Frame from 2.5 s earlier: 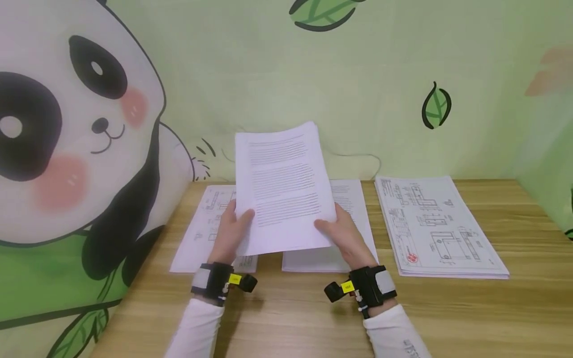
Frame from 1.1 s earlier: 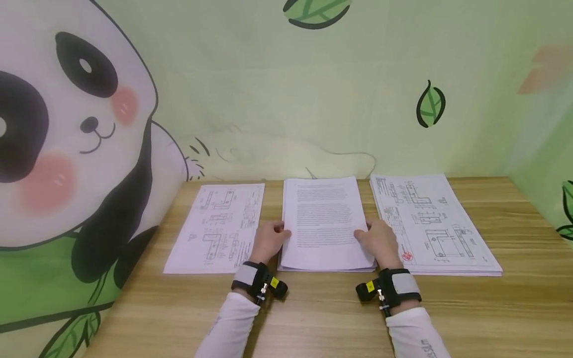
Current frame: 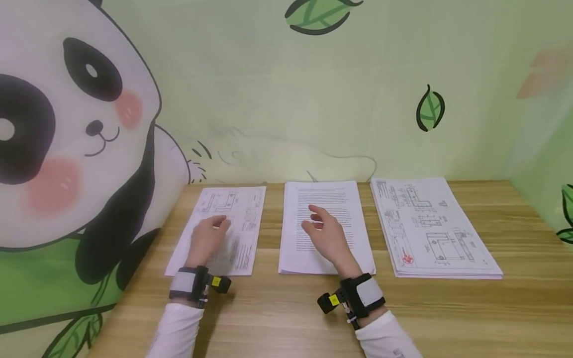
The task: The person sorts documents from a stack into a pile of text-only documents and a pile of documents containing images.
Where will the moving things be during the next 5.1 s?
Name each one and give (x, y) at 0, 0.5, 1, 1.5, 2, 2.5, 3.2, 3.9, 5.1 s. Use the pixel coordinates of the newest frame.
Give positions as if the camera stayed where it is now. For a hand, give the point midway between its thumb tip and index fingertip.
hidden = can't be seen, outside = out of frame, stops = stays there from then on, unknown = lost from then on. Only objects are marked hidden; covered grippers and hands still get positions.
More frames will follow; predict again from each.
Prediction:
technical drawing sheet: (224, 228) (224, 228) (224, 228) (231, 226) (237, 227) (243, 226) (254, 210) (281, 194) (400, 195)
left hand: (230, 215) (204, 222) (204, 229) (208, 230) (213, 228) (220, 226) (224, 218) (249, 203) (349, 218)
right hand: (302, 211) (269, 222) (255, 230) (261, 230) (261, 233) (274, 229) (285, 220) (316, 208) (427, 207)

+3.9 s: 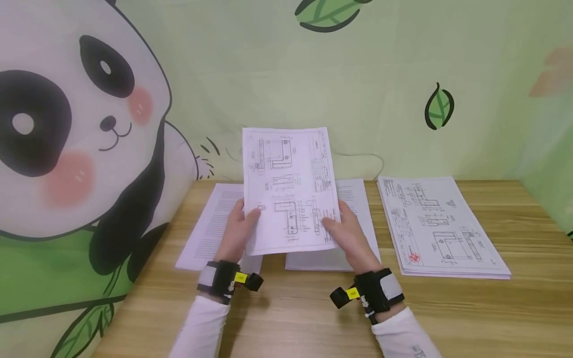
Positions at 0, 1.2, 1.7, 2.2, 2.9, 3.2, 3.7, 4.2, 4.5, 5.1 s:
technical drawing sheet: (289, 190) (406, 193) (433, 214) (433, 222) stops
left hand: (256, 199) (355, 216) (388, 238) (396, 246) (380, 231) (345, 211) (294, 205) (242, 206) (222, 206) (210, 217)
right hand: (322, 205) (435, 206) unknown

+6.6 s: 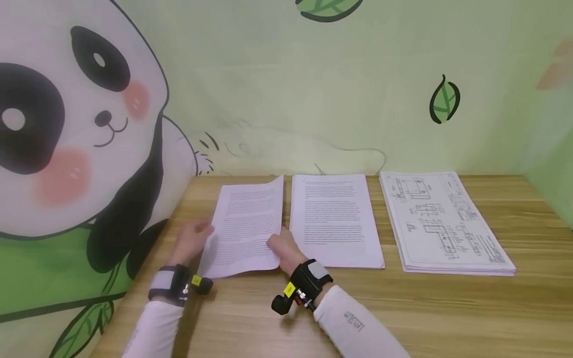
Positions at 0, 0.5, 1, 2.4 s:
printed text sheet: (246, 226) (252, 212) (282, 197) (333, 217)
left hand: (214, 220) (223, 217) (249, 206) (292, 217)
right hand: (263, 229) (274, 220) (307, 208) (362, 217)

